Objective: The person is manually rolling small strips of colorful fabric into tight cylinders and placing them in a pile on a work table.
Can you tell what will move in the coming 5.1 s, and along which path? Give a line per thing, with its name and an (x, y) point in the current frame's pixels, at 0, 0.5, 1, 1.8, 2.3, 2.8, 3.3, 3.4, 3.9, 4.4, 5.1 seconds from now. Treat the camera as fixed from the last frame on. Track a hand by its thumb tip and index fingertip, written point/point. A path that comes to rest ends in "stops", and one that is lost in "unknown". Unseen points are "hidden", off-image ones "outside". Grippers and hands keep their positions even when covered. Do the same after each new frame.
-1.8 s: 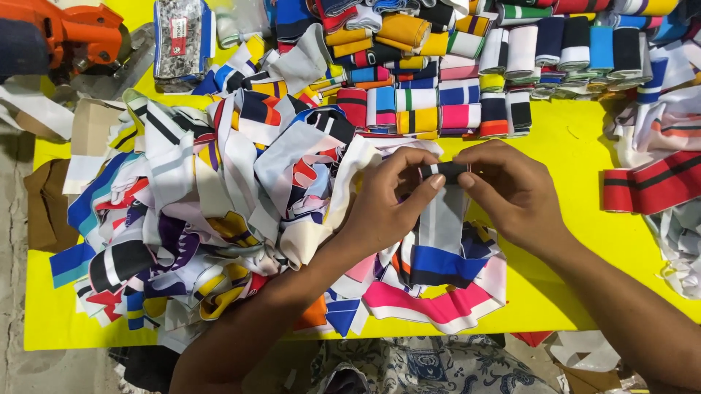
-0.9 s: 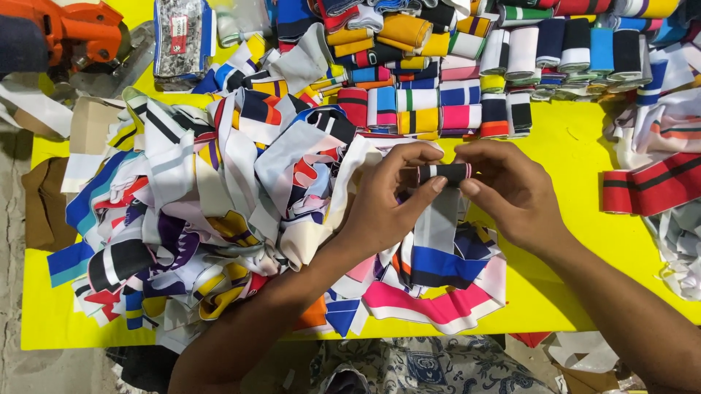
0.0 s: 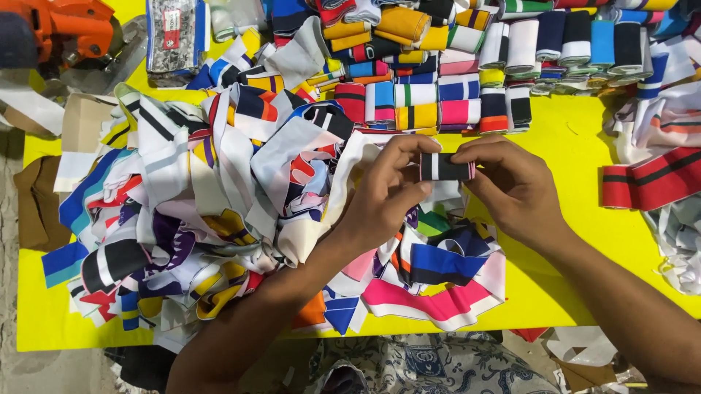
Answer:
black fabric strip with white stripe: (447, 167) (435, 152) (447, 164) (444, 163) (450, 163) (443, 166) (449, 169) (452, 169) (541, 98) (548, 103) hidden
left hand: (429, 182)/(436, 150) (428, 162)/(429, 136) (437, 176)/(442, 150) (436, 178)/(437, 155) (437, 175)/(439, 156) (441, 180)/(442, 153) (447, 181)/(445, 161) (451, 184)/(446, 166) (474, 209)/(473, 184) (518, 179)/(512, 146) (519, 158)/(547, 135)
right hand: (466, 180)/(458, 154) (443, 196)/(453, 116) (463, 175)/(459, 151) (465, 175)/(463, 144) (460, 178)/(454, 151) (465, 181)/(458, 155) (462, 175)/(454, 149) (464, 174)/(455, 148) (546, 111)/(570, 109) (556, 102)/(560, 94) (550, 107)/(547, 85)

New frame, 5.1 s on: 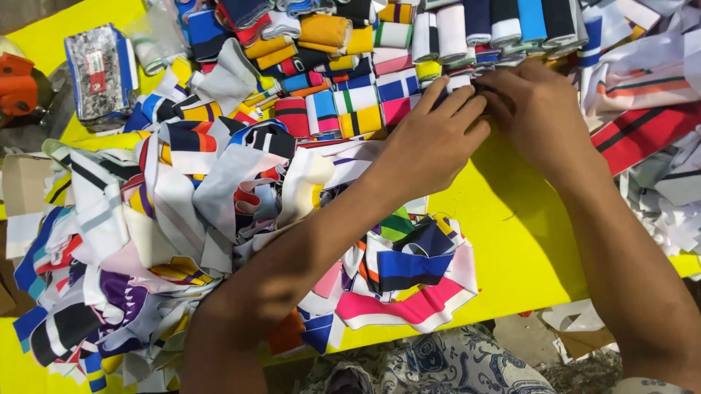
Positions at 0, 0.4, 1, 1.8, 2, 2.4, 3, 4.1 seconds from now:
purple fabric strip with white stripe: hidden hidden outside (351, 50) (373, 127) (378, 138) (386, 163) (443, 185)
left hand: (466, 151)/(488, 125) (446, 106)/(448, 96) outside (352, 56)/(344, 20) (376, 128)/(372, 110) (384, 150)/(376, 113) (367, 138)/(388, 144) (419, 221)/(421, 177)
right hand: (487, 96)/(480, 74) (469, 93)/(463, 80) outside (381, 47)/(384, 9) (386, 148)/(372, 101) (402, 157)/(394, 118) (410, 165)/(396, 149) (526, 127)/(519, 125)

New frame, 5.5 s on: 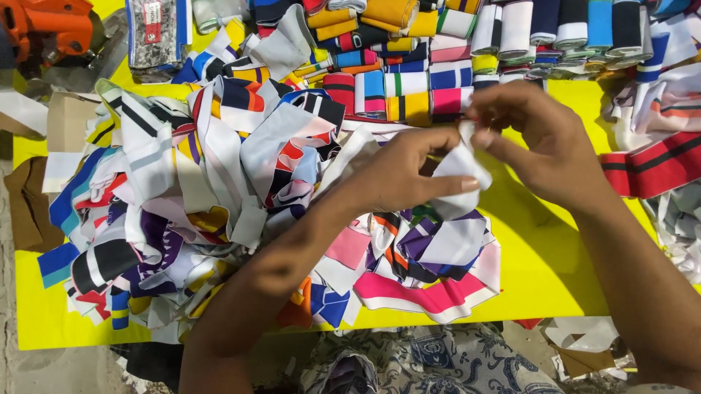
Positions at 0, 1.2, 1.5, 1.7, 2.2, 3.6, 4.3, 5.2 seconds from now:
purple fabric strip with white stripe: (460, 175) (460, 131) (463, 129) (463, 135) (464, 133) (457, 125) (458, 139) (462, 124)
left hand: (472, 184)/(464, 166) (450, 135)/(451, 121) (449, 139)/(452, 127) (441, 135)/(453, 123) (451, 137)/(453, 132) (450, 138)/(450, 104) (427, 134)/(451, 129) (448, 134)/(452, 115)
right hand: (480, 137)/(477, 102) (478, 141)/(464, 108) (469, 137)/(467, 118) (478, 133)/(472, 122) (479, 137)/(471, 122) (463, 137)/(465, 120) (491, 140)/(468, 123) (471, 140)/(469, 118)

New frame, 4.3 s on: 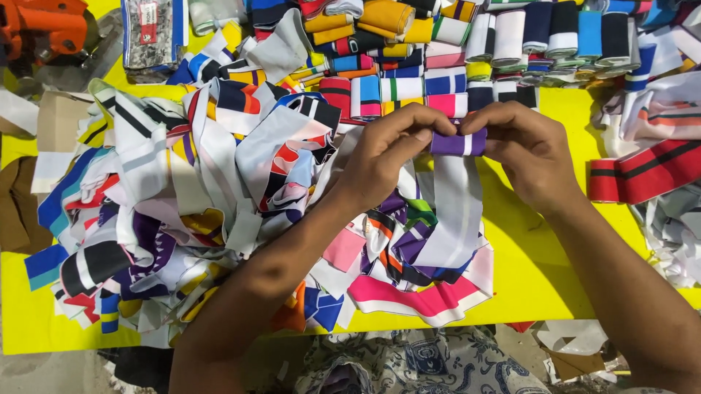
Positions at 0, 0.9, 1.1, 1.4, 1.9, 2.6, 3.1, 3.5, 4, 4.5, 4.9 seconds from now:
purple fabric strip with white stripe: (458, 142) (462, 128) (467, 139) (462, 139) (458, 128) (459, 141) (452, 133) (454, 123) (449, 134) (448, 123) (449, 134)
left hand: (428, 137)/(452, 133) (449, 137)/(453, 119) (438, 136)/(454, 128) (449, 142)/(452, 119) (446, 135)/(449, 117) (428, 137)/(450, 124) (446, 136)/(448, 111) (440, 133)/(441, 112) (414, 117)/(439, 104) (444, 129)/(437, 114) (453, 147)/(440, 117)
right hand: (490, 144)/(468, 127) (471, 143)/(468, 122) (483, 139)/(474, 124) (486, 143)/(467, 120) (466, 137)/(462, 118) (481, 144)/(469, 127) (464, 137)/(460, 120) (465, 140)/(462, 120) (480, 143)/(468, 126) (465, 138)/(458, 121) (464, 144)/(456, 127)

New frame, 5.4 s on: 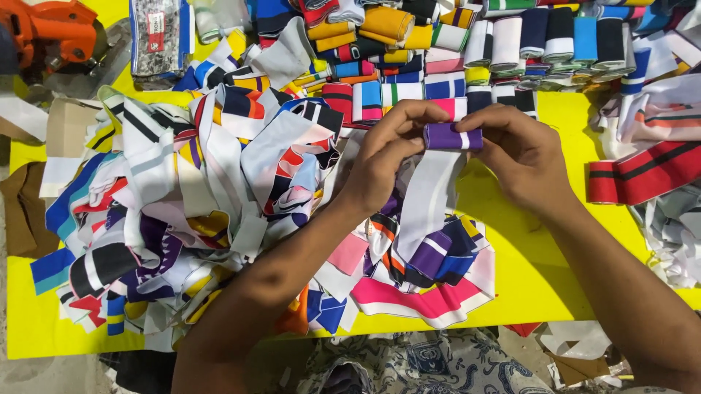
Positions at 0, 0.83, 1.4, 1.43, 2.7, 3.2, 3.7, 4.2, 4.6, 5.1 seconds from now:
purple fabric strip with white stripe: (452, 138) (450, 131) (446, 135) (449, 133) (450, 123) (453, 136) (454, 127) (459, 127) (448, 133) (459, 128)
left hand: (421, 138)/(444, 114) (438, 138)/(442, 120) (438, 137)/(440, 108) (438, 136)/(441, 108) (439, 125)/(443, 101) (444, 134)/(449, 106) (447, 136)/(446, 111) (444, 138)/(449, 114) (437, 132)/(440, 98) (447, 134)/(450, 116)
right hand: (477, 142)/(466, 126) (464, 148)/(458, 128) (465, 149)/(460, 108) (462, 149)/(456, 107) (467, 143)/(459, 99) (476, 141)/(470, 122) (473, 139)/(469, 118) (474, 139)/(471, 117) (476, 148)/(469, 114) (469, 146)/(468, 122)

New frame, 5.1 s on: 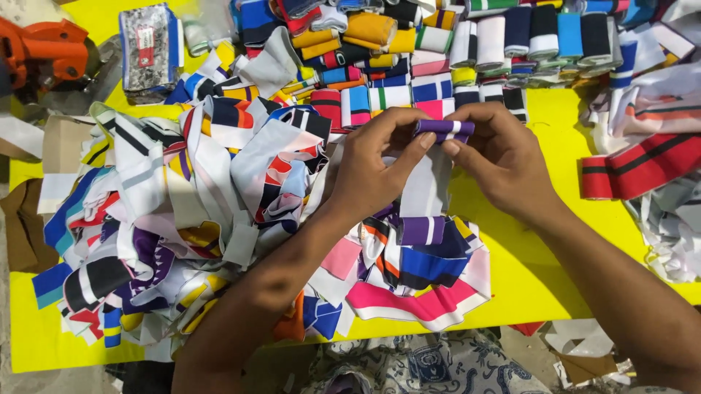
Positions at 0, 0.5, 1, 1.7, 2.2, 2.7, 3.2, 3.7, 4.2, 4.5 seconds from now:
left hand: (430, 136)/(433, 118) (426, 139)/(427, 109) (426, 138)/(430, 116) (418, 135)/(431, 118) (418, 132)/(422, 116) (422, 134)/(425, 116) (427, 142)/(425, 106) (428, 139)/(432, 114) stops

